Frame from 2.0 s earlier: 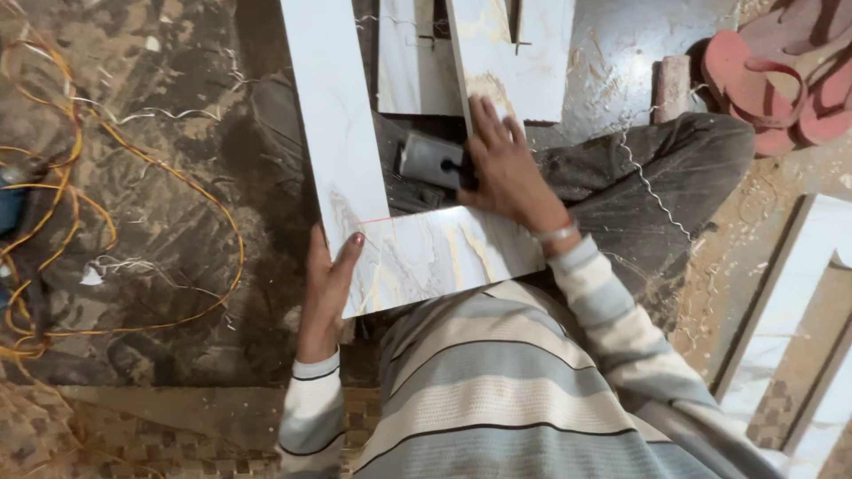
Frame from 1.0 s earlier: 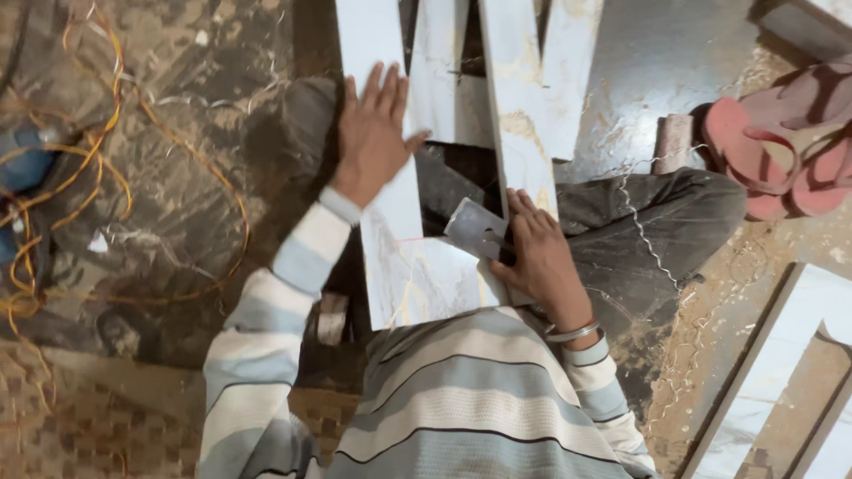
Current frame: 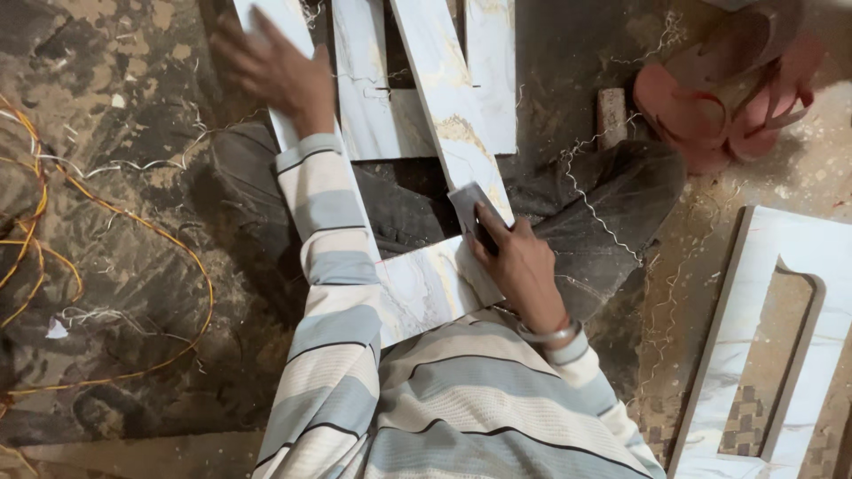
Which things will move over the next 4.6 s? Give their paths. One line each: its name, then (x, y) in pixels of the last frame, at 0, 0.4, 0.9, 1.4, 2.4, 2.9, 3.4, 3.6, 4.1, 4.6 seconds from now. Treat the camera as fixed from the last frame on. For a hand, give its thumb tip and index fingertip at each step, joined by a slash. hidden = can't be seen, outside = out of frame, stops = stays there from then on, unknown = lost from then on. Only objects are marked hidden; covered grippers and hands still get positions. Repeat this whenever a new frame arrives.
white marble-patterned panel with cutout: (453, 113) (452, 105) (451, 72) (472, 139) (460, 99) (472, 110) (476, 84) (490, 56) (561, 76) (643, 169)
flat metal scraper blade: (477, 216) (459, 160) (441, 104) (437, 68) outside (471, 11) outside outside outside outside
left hand: (319, 45)/(247, 3) (320, 56)/(238, 11) (327, 56)/(244, 10) (331, 58)/(251, 14) (340, 64)/(256, 19) (345, 66)/(266, 20) (340, 44)/outside (305, 8)/outside outside outside
right hand: (475, 245)/(479, 204) (453, 190)/(460, 150) (438, 134)/(444, 95) (443, 97)/(440, 56) (428, 9)/outside (441, 58)/(484, 11) (438, 25)/outside (461, 16)/outside outside (687, 96)/outside

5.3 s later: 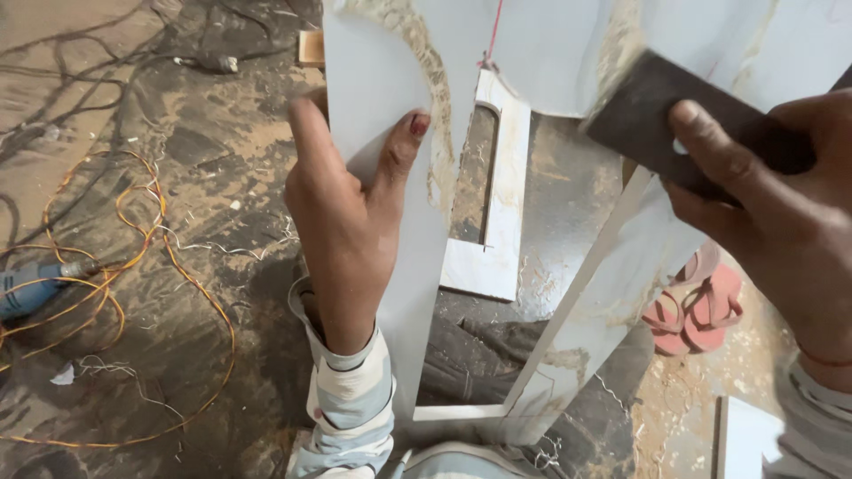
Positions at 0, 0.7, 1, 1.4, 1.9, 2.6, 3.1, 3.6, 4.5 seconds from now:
white marble-patterned panel with cutout: (639, 246) (630, 232) (653, 265) (659, 259) (660, 253) (657, 262) (655, 263) (649, 254) (646, 256)
flat metal scraper blade: (679, 130) (646, 106) (610, 78) (729, 153) (690, 163) (657, 158) (648, 141) (640, 141) (602, 135)
left hand: (421, 120)/(358, 117) (406, 117)/(347, 107) (433, 131)/(377, 111) (430, 130)/(368, 123) (431, 131)/(364, 116) (427, 139)/(362, 131) (437, 138)/(370, 128) (432, 147)/(364, 142) (422, 142)/(353, 136)
right hand: (680, 186)/(679, 123) (643, 170)/(627, 100) (600, 146)/(636, 42) (671, 217)/(755, 113) (713, 166)/(748, 155) (691, 143)/(724, 157) (611, 167)/(659, 89) (616, 131)/(641, 80) (637, 96)/(636, 68)

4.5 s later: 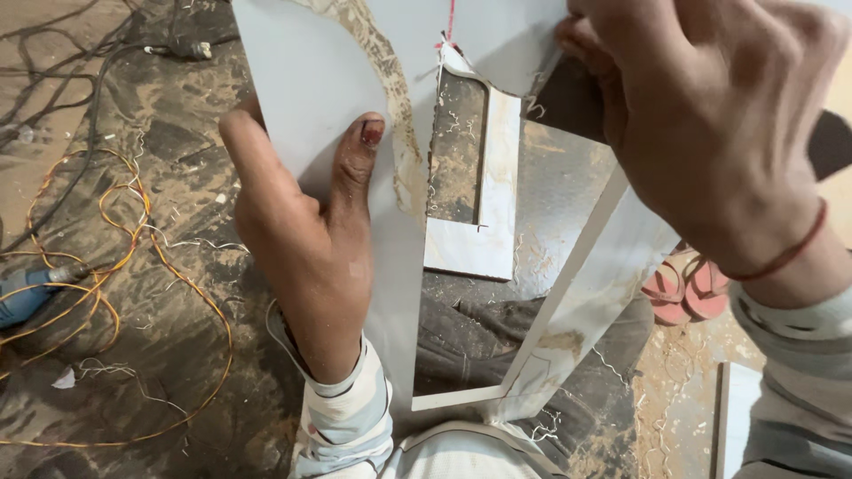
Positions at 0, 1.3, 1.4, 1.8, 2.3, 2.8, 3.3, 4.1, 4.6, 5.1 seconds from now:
white marble-patterned panel with cutout: (626, 239) (613, 270) (609, 275) (591, 296) (589, 294) (578, 282) (585, 285) (608, 201) (494, 236) (493, 246)
flat metal scraper blade: (579, 104) (635, 121) (608, 123) (569, 56) (553, 91) (552, 71) (565, 91) (728, 119) (540, 289) (529, 278)
left hand: (369, 125)/(301, 122) (384, 133)/(319, 126) (386, 131)/(324, 131) (397, 120)/(337, 103) (385, 104)/(332, 103) (392, 90)/(347, 100) (389, 93)/(342, 96) (355, 96)/(308, 99) (347, 132)/(350, 138) (356, 206)/(365, 199)
right hand: (617, 57)/(613, 24) (598, 168)/(622, 80) (582, 171)/(591, 91) (533, 121)/outside (504, 143)/(528, 67) (507, 122)/(513, 46) (510, 134)/(521, 48) (638, 145)/(705, 99) (522, 294)/(525, 275) (512, 285)/(516, 268)

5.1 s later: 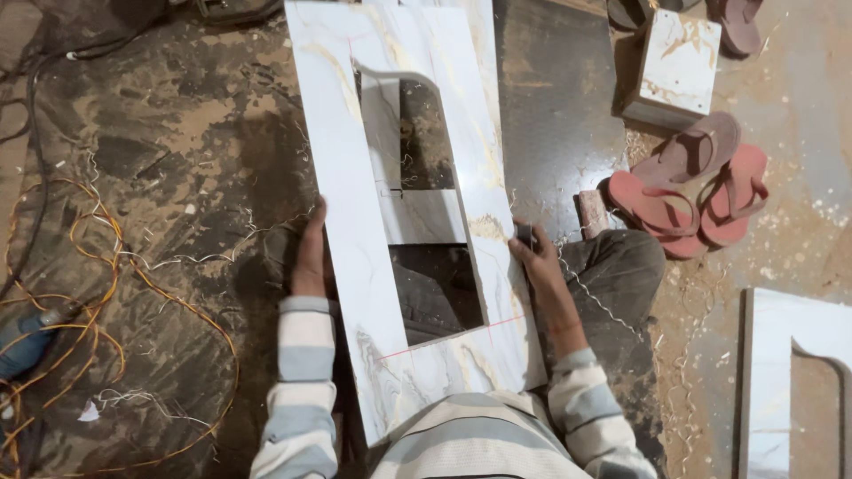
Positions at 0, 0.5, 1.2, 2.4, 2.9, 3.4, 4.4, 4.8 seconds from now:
white marble-patterned panel with cutout: (483, 206) (472, 217) (421, 196) (449, 206) (387, 178) (395, 192) (416, 179) (426, 203)
flat metal scraper blade: (526, 237) (508, 247) (628, 406) (623, 418) stops
reddish-brown sanding block: (592, 213) (592, 213) (592, 213) (592, 213) (592, 213) (587, 214) (687, 202) (692, 304)
left hand: (326, 193)/(338, 179) (457, 148)/(453, 113) (557, 185)/(524, 177) (436, 250)/(390, 223) (379, 225)/(372, 222) (373, 211)/(380, 224) (422, 220)/(402, 218) (436, 244)/(409, 238)
right hand: (511, 243)/(514, 223) (499, 245)/(508, 223) (641, 387)/(655, 372) (625, 325)/(628, 317) (626, 349)/(609, 347) (589, 232)/(599, 220) (722, 223)/(710, 201) (749, 283)/(691, 264)

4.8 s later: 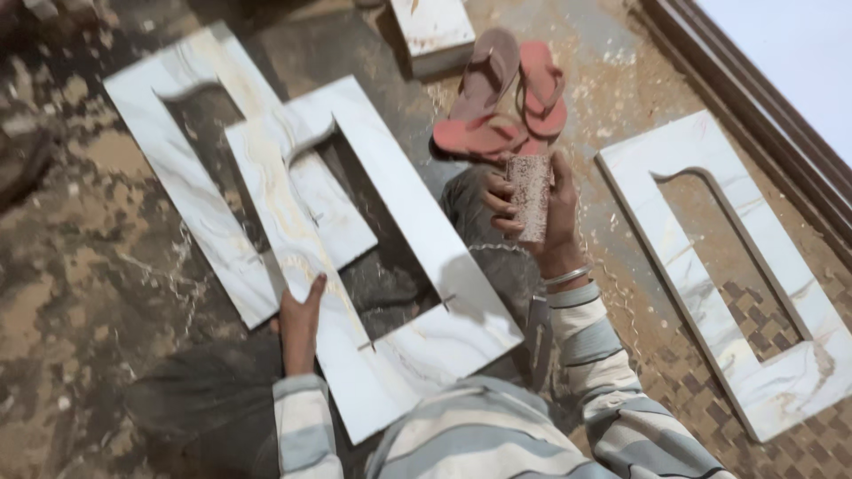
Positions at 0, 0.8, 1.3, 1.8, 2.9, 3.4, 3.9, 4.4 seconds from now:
white marble-patterned panel with cutout: (296, 246) (314, 253) (373, 228) (369, 221) (347, 182) (330, 172) (311, 176) (291, 189)
reddish-brown sanding block: (528, 197) (514, 362) (557, 354) (556, 351) (537, 337) hidden hidden hidden
left hand: (325, 276)/(304, 285) (447, 217)/(432, 213) (495, 203)/(482, 217) (484, 212)/(456, 198) (476, 176)/(440, 163) (475, 118)/(470, 108) (452, 123)/(447, 104) (438, 125)/(434, 97)
right hand: (557, 153)/(507, 166) (497, 363)/(519, 332) (541, 359)/(557, 336) (543, 353)/(560, 340) (528, 338)/(544, 326) (515, 273)/(522, 280) (520, 345)/(531, 322) (521, 336)/(530, 316)

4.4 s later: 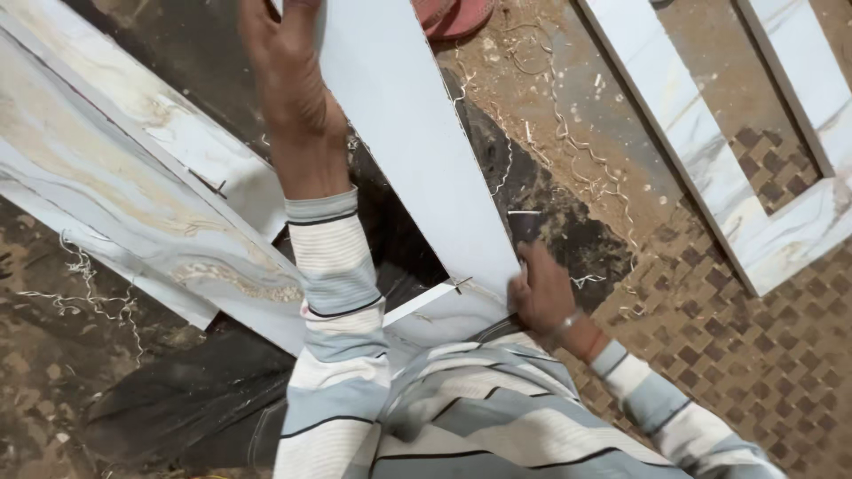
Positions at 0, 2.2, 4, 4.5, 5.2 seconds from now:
white marble-patterned panel with cutout: (120, 193) (35, 293) (83, 347) outside outside
reddish-brown sanding block: hidden (473, 148) (534, 261) (465, 96) hidden
left hand: (306, 8)/outside (219, 35)/outside (101, 100)/(54, 46) (182, 60)/(156, 50) unknown
right hand: (500, 258)/(509, 227) (452, 166)/(437, 122) (521, 275)/(512, 252) (431, 141)/(407, 25) (467, 158)/(477, 125)

